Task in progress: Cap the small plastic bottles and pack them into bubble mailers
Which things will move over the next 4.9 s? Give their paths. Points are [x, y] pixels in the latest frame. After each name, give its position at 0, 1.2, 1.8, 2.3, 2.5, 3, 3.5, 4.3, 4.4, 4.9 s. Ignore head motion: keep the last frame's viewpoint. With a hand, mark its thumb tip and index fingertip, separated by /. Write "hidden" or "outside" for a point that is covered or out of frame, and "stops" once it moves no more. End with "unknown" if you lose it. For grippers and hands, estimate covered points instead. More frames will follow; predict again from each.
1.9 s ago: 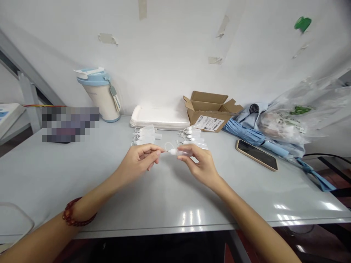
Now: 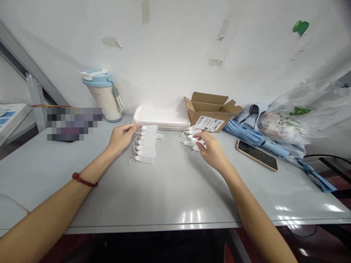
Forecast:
small translucent needle-tip bottle: hidden [192, 141] [180, 146] [179, 147] [178, 148] [178, 148] [176, 150] stops
left hand: [137, 127]/[140, 127] [156, 147]/[162, 145] [162, 151]/[165, 148] [164, 150]/[165, 153] [164, 150]/[166, 153] [164, 150]/[165, 154] [164, 150]/[164, 155] [164, 153]/[164, 159] stops
right hand: [199, 143]/[193, 139] [193, 143]/[191, 140] [188, 143]/[185, 145] [187, 144]/[184, 146] [187, 144]/[184, 146] [186, 144]/[182, 147] [183, 147]/[181, 150] stops

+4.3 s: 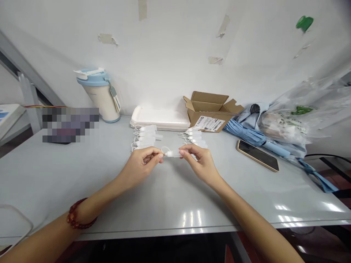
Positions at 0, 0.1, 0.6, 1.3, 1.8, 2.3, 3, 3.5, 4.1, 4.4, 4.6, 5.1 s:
small translucent needle-tip bottle: [174, 153] [174, 152] [174, 153] [147, 126] stops
small translucent needle-tip bottle: hidden hidden hidden hidden [193, 129] [193, 130] [193, 133] [179, 143] [176, 146] [176, 146] [175, 146] [173, 148]
left hand: [163, 155]/[164, 161] [163, 154]/[164, 160] [163, 154]/[162, 161] [136, 127]/[137, 131] [137, 124]/[139, 125] [131, 122]/[135, 123] [151, 141]/[154, 139] [162, 149]/[163, 150] [162, 146]/[160, 155] stops
right hand: [181, 152]/[179, 154] [182, 150]/[179, 153] [181, 150]/[178, 153] [191, 140]/[189, 133] [199, 130]/[194, 125] [197, 131]/[194, 127] [197, 134]/[195, 132] [186, 141]/[183, 141] [184, 144]/[180, 144] [184, 144]/[180, 144] [184, 144]/[180, 145] [181, 147]/[178, 148]

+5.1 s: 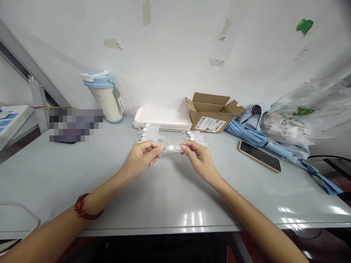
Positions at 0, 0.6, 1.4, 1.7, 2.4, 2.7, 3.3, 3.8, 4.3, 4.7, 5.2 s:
small translucent needle-tip bottle: [175, 148] [174, 150] [174, 149] [172, 151] [151, 136] stops
small translucent needle-tip bottle: hidden hidden hidden hidden hidden hidden hidden [202, 152] [191, 151] [185, 153] [183, 155]
left hand: [164, 147]/[161, 156] [163, 150]/[161, 158] [163, 149]/[159, 159] [163, 150]/[159, 160] [142, 134]/[140, 140] [142, 135]/[139, 141] [145, 136]/[144, 141] [157, 148]/[157, 154] [159, 151]/[160, 154] [165, 156]/[168, 154] [167, 156]/[167, 160]
right hand: [183, 147]/[180, 148] [181, 149]/[178, 151] [182, 148]/[178, 149] [179, 151]/[176, 152] [190, 143]/[187, 142] [191, 142]/[187, 142] [196, 147]/[193, 146] [201, 154]/[203, 153] [190, 153]/[188, 152] [185, 150]/[182, 155] [182, 151]/[180, 157]

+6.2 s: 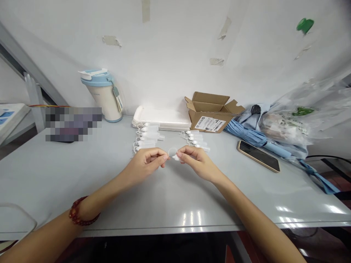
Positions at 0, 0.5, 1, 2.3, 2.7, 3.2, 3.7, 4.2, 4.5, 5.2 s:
small translucent needle-tip bottle: [179, 159] [178, 160] [176, 152] [175, 154] [177, 153] [175, 155] [153, 135] [151, 140] stops
left hand: [168, 156]/[168, 164] [166, 159]/[166, 166] [162, 150]/[158, 161] [163, 151]/[159, 163] [161, 150]/[158, 161] [163, 154]/[160, 163] [143, 134]/[141, 140] [141, 137]/[140, 142] [141, 137]/[139, 141] [147, 139]/[146, 146]
right hand: [178, 154]/[177, 161] [177, 155]/[176, 162] [180, 153]/[178, 155] [177, 156]/[176, 157] [179, 155]/[176, 156] [178, 157]/[176, 158] [187, 146]/[186, 146] [197, 147]/[196, 145] [199, 149]/[197, 145] [201, 150]/[199, 149]

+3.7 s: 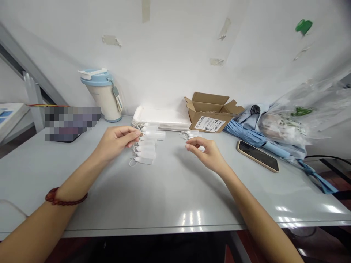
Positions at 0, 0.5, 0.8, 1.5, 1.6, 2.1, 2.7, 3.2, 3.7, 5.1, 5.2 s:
small translucent needle-tip bottle: [202, 148] [202, 148] [202, 148] [201, 148] [200, 150] [188, 154] [183, 157] [182, 156] [181, 160] [179, 163] [180, 164]
left hand: [143, 133]/[141, 140] [141, 137]/[139, 142] [141, 136]/[139, 141] [147, 139]/[146, 145] [149, 143]/[147, 151] [156, 153]/[160, 153] [163, 158]/[166, 159] [161, 151]/[162, 153] [165, 158]/[168, 161] [166, 160]/[168, 165] [166, 160]/[168, 165]
right hand: [187, 146]/[186, 146] [197, 147]/[195, 145] [199, 149]/[196, 145] [200, 150]/[199, 149] [198, 151]/[198, 151] [184, 156]/[184, 157] [179, 157]/[175, 161] [179, 157]/[177, 161] [179, 159]/[175, 165] [175, 160]/[174, 169] [176, 160]/[174, 169]

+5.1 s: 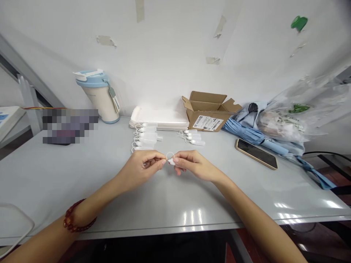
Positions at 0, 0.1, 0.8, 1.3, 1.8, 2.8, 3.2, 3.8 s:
small translucent needle-tip bottle: [176, 164] [177, 164] [177, 163] [174, 152] [175, 152] [172, 152] [147, 136] [147, 144]
left hand: [164, 161]/[167, 166] [164, 160]/[167, 165] [163, 159]/[165, 163] [159, 152]/[161, 155] [161, 153]/[159, 161] [158, 152]/[156, 159] [133, 135]/[130, 142] [136, 141]/[130, 150]
right hand: [174, 160]/[173, 170] [174, 160]/[173, 169] [181, 158]/[172, 162] [179, 155]/[175, 152] [181, 150]/[175, 151] [178, 154]/[174, 151] [192, 141]/[188, 140] [199, 144]/[195, 142]

